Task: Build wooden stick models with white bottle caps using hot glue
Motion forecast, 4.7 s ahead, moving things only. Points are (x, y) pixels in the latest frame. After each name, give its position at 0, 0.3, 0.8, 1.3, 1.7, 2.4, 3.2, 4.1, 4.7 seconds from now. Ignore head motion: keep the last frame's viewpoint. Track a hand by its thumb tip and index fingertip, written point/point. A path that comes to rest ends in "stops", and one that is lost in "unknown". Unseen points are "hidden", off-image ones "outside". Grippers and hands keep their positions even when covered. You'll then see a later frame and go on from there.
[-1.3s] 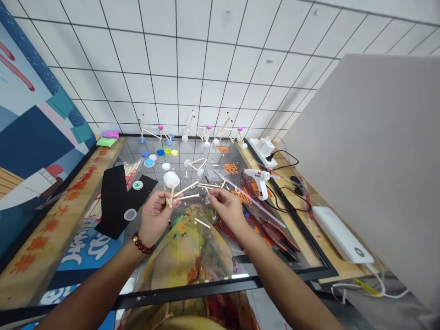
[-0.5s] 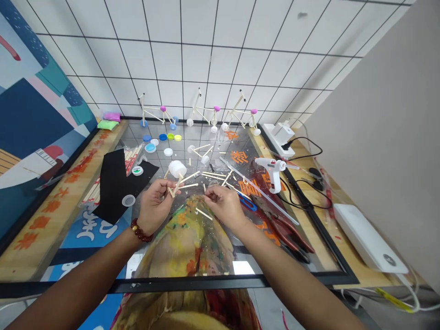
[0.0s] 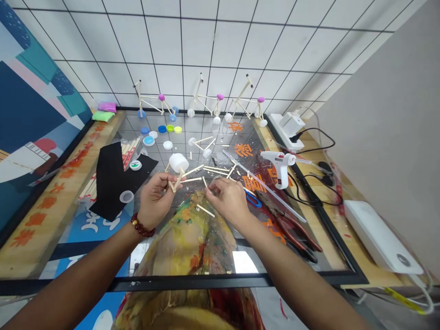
wooden stick frame with white cap wheel: (181, 174) (183, 175) (185, 178) (186, 178) (186, 178) (187, 179) stops

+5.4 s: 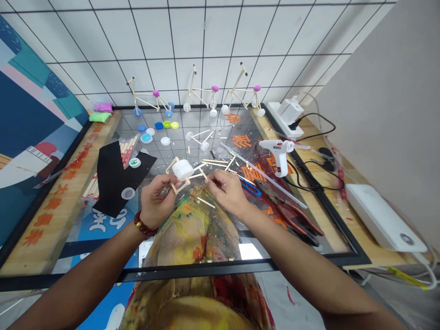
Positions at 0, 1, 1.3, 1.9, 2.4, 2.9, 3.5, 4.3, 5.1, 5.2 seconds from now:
wooden stick frame with white cap wheel: (184, 175) (183, 176) (183, 175) (185, 178) (188, 180) (187, 179) (186, 182) (168, 173) (165, 168) (166, 169)
short wooden stick piece: (203, 173) (204, 172) (203, 171) (203, 171) (203, 171) (203, 171) (203, 171) (203, 173) (187, 144) (188, 144)
right hand: (207, 180)/(207, 187) (208, 179)/(206, 184) (207, 179)/(205, 184) (207, 179)/(206, 182) (207, 178)/(206, 184) (206, 178)/(207, 185) (203, 183)/(205, 176) (208, 187)/(204, 172) (202, 188)/(202, 169) (202, 188)/(202, 169)

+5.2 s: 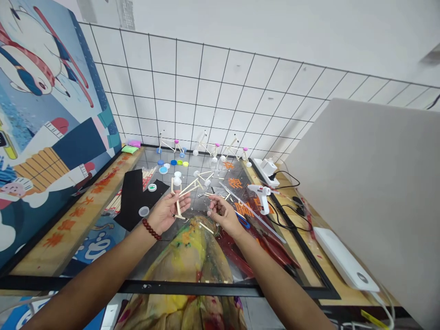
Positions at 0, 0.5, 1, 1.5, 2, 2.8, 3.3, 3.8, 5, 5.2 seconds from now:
wooden stick frame with white cap wheel: (183, 193) (183, 195) (192, 205) (193, 206) (193, 205) (191, 199) (183, 191) (183, 195) (196, 208) (196, 206)
short wooden stick piece: (201, 179) (213, 198) (218, 206) (218, 207) (219, 206) (207, 194) (204, 176) (189, 176) hidden hidden
left hand: (182, 195)/(180, 193) (188, 202)/(180, 203) (189, 210)/(189, 211) (190, 211)/(190, 211) (191, 211)/(190, 211) (182, 205)/(189, 196) (187, 197)/(183, 193) (185, 198)/(185, 195) (183, 199)/(184, 201) (174, 193)/(173, 189)
right hand: (207, 213)/(208, 199) (213, 212)/(215, 193) (218, 223)/(213, 195) (215, 218)/(213, 199) (214, 218)/(212, 200) (213, 217)/(213, 193) (212, 208)/(211, 200) (208, 211)/(206, 209) (206, 220)/(204, 206) (206, 216)/(207, 202)

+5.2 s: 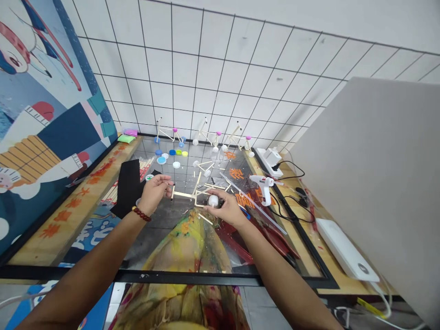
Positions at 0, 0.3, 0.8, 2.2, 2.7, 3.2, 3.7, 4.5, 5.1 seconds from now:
longer wooden stick piece: (206, 219) (206, 219) (206, 219) (206, 221) (206, 243) stops
left hand: (172, 184)/(171, 180) (172, 183)/(173, 177) (188, 196)/(189, 182) (178, 205)/(182, 182) (182, 201)/(184, 172) (185, 199)/(189, 178) (187, 199)/(188, 182) (184, 198)/(186, 171) (186, 201)/(183, 168)
right hand: (205, 208)/(206, 194) (202, 212)/(204, 193) (199, 212)/(201, 192) (216, 226)/(215, 228) (202, 229)/(203, 224) (204, 222)/(207, 222) (204, 218)/(207, 219) (206, 219)/(207, 220) (208, 210)/(208, 214)

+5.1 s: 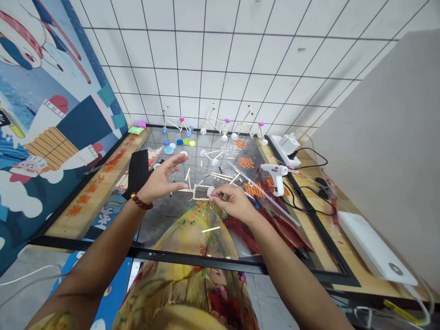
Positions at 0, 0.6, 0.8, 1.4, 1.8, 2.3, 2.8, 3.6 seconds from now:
longer wooden stick piece: (210, 229) (210, 229) (210, 229) (210, 229) (208, 229) (223, 197) (218, 200) (218, 196)
left hand: (189, 188)/(186, 155) (189, 183)/(187, 158) (189, 183)/(188, 159) (179, 175)/(174, 155) (201, 212)/(199, 216) (224, 203)/(220, 207) (222, 205)/(221, 210) (218, 202)/(217, 208)
right hand: (213, 198)/(213, 201) (213, 197)/(213, 200) (214, 198)/(214, 200) (216, 198)/(216, 201) (216, 230)/(213, 228) (227, 193)/(225, 191) (217, 199)/(215, 197) (218, 195)/(218, 196)

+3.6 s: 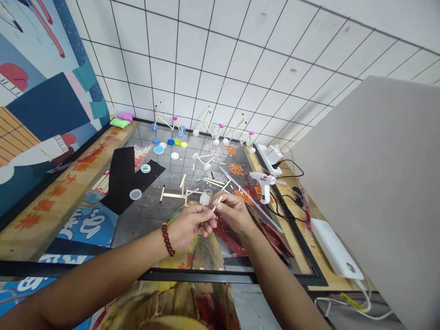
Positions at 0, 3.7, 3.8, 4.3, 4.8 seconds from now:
longer wooden stick piece: (215, 206) (221, 213) (220, 204) (214, 214) (211, 215)
right hand: (216, 205)/(215, 206) (220, 215)/(215, 203) (218, 210)/(214, 200) (215, 213)/(211, 214) (217, 207)/(211, 209)

